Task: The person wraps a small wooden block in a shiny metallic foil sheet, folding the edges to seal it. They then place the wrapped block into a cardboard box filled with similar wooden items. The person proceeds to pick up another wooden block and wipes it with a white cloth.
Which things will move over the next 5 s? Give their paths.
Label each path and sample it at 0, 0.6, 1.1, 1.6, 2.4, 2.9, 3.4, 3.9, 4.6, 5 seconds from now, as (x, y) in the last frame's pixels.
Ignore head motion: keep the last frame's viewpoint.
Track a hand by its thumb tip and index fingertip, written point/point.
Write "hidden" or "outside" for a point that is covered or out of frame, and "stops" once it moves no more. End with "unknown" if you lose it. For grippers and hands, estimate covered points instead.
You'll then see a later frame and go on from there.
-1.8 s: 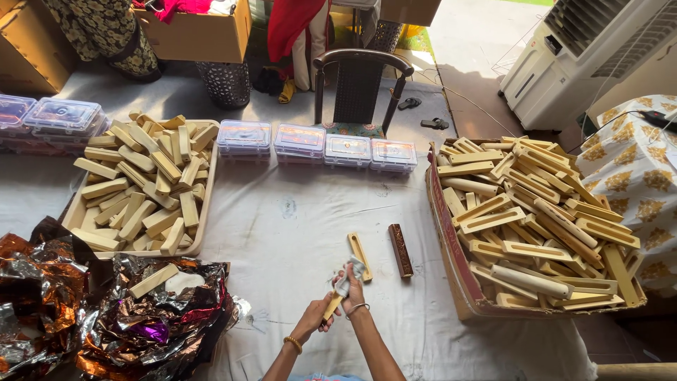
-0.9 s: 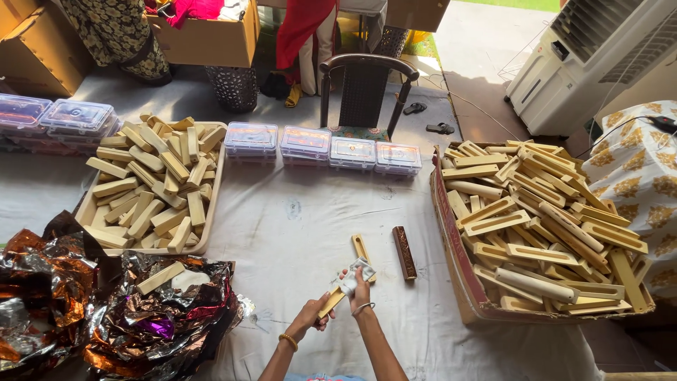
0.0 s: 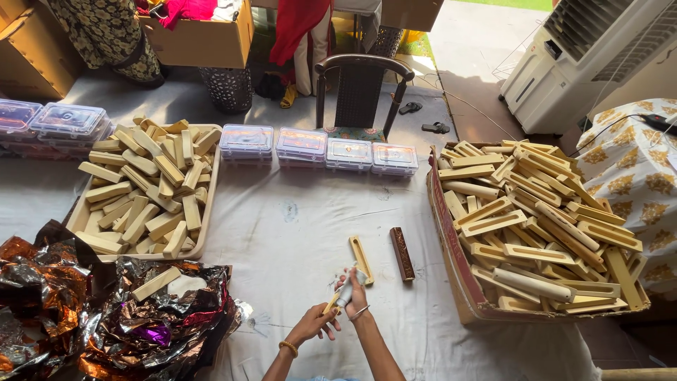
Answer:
light wooden block with groove: (337, 294) (337, 287) (348, 293) (339, 286) (339, 288) (309, 300) (302, 293) (318, 300) (322, 297) (330, 296)
small white cloth: (348, 285) (337, 289) (357, 285) (348, 274) (339, 291) (326, 314) (323, 288) (342, 284) (343, 285) (348, 283)
left hand: (336, 306)/(339, 316) (329, 303)/(335, 313) (336, 304)/(335, 320) (327, 304)/(326, 319) (333, 307)/(334, 322) (297, 280)/(292, 269) (283, 285)/(288, 286) (312, 297)/(304, 308) (315, 300)/(306, 303) (318, 299)/(320, 313)
right hand: (358, 268)/(349, 268) (345, 267)/(338, 270) (368, 267)/(360, 269) (353, 255)/(346, 256) (345, 269)/(338, 273) (309, 312)/(311, 317) (317, 286)/(318, 275) (341, 274)/(344, 276) (344, 275)/(344, 282) (345, 270)/(341, 273)

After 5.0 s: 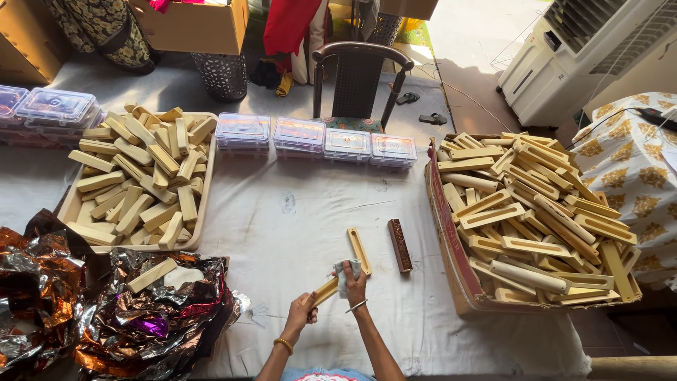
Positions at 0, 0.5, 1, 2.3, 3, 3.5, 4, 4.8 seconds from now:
light wooden block with groove: (329, 288) (318, 283) (317, 282) (322, 282) (316, 286) (320, 279) (326, 274) (329, 271)
small white cloth: (347, 275) (348, 271) (327, 275) (312, 289) (338, 272) (337, 270) (319, 275) (333, 269)
left hand: (316, 291)/(318, 305) (315, 294)/(310, 283) (305, 290)/(304, 281) (309, 292)/(308, 279) (310, 293)/(308, 281) (310, 288)/(307, 277) (315, 285)/(313, 274) (315, 279)/(312, 270)
right hand: (345, 262)/(339, 266) (346, 268)/(362, 259) (330, 280)/(326, 271) (311, 292)/(311, 288) (330, 279)/(331, 275) (329, 280)/(327, 278) (315, 278)/(316, 275) (321, 276)/(324, 272)

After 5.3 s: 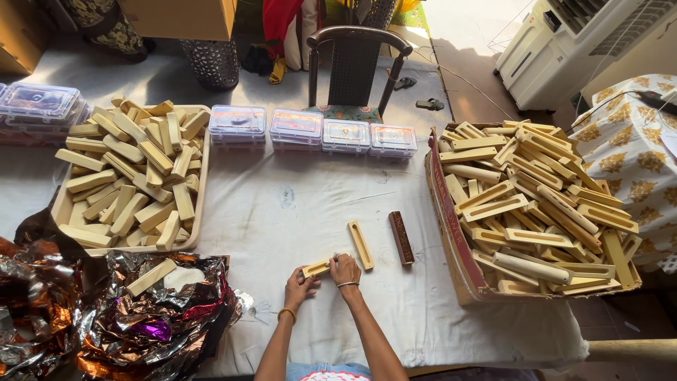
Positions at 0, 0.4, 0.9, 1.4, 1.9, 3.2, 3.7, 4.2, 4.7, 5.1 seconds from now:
small white cloth: (337, 258) (320, 272) (316, 275) (318, 268) (315, 276) (319, 273) (310, 276) (307, 275) (333, 271) (340, 265)
left hand: (314, 273)/(310, 265) (315, 274)/(312, 266) (315, 273)/(312, 262) (311, 275)/(309, 266) (309, 278)/(306, 270) (304, 278)/(302, 268) (302, 280)/(299, 270) (303, 278)/(301, 266) stops
right hand: (330, 258)/(335, 261) (320, 270)/(323, 268) (312, 274)/(316, 272) (316, 270)/(316, 268) (310, 278)/(311, 272) (313, 266)/(317, 266) (304, 278)/(304, 276) (298, 279)/(301, 273) (320, 271)/(321, 266) (341, 273)/(335, 262)

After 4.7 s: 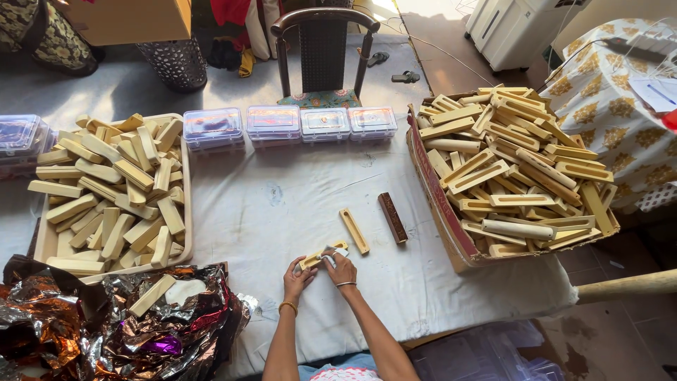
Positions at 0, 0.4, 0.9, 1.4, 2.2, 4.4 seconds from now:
small white cloth: (335, 256) (342, 249) (318, 262) (337, 252) (310, 268) (329, 249)
left hand: (310, 266)/(306, 255) (311, 267)/(307, 255) (301, 261)/(306, 258) (304, 262)/(309, 258) (292, 260)/(304, 258) unknown
right hand: (324, 258)/(323, 253) (344, 257)/(337, 247) (304, 275)/(302, 254) (313, 267)/(334, 240) (299, 282)/(300, 257) (315, 265)/(315, 242)

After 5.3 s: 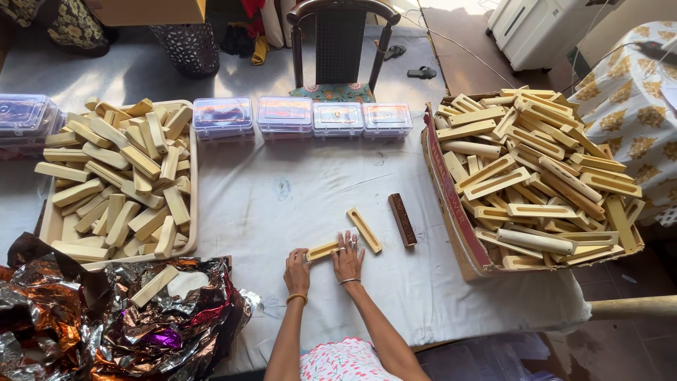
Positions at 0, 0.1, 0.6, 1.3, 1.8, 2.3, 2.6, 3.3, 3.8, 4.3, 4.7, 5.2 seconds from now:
small white cloth: (348, 242) (335, 248) (316, 252) (336, 243) (339, 246) (326, 254) (352, 242) (320, 260) (324, 259) (325, 254) (349, 243) (320, 262)
right hand: (327, 254)/(334, 233) (320, 259)/(325, 239) (309, 274)/(308, 249) (317, 263)/(323, 238) (334, 260)/(327, 247) (327, 265)/(317, 256) (345, 255)/(340, 243) (320, 272)/(316, 256) (325, 272)/(319, 255) (329, 261)/(324, 254) (348, 253)/(339, 233) (324, 269)/(310, 254)

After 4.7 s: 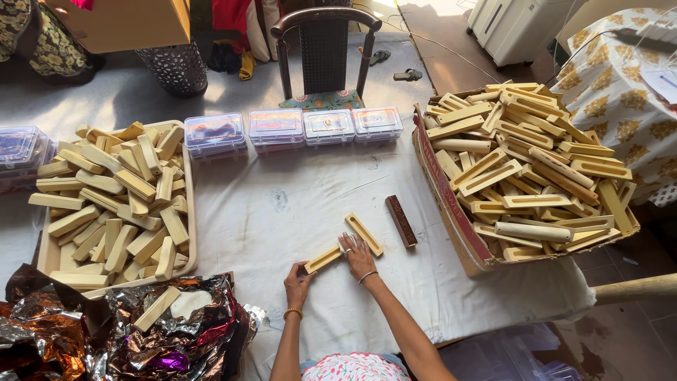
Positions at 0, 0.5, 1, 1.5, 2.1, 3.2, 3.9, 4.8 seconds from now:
small white cloth: (347, 244) (319, 265) (323, 255) (332, 250) (311, 266) (340, 242) (330, 248) (332, 242)
left hand: (316, 271)/(308, 261) (310, 268)/(311, 264) (300, 260)/(308, 267) (304, 261)/(311, 263) (300, 260)/(311, 269) (306, 266)/(305, 257) stops
right hand: (347, 254)/(337, 235) (324, 272)/(308, 258) (317, 262)/(317, 251) (330, 261)/(319, 243) (313, 278)/(303, 256) (340, 251)/(331, 232) (337, 259)/(320, 239) (337, 248)/(329, 232)

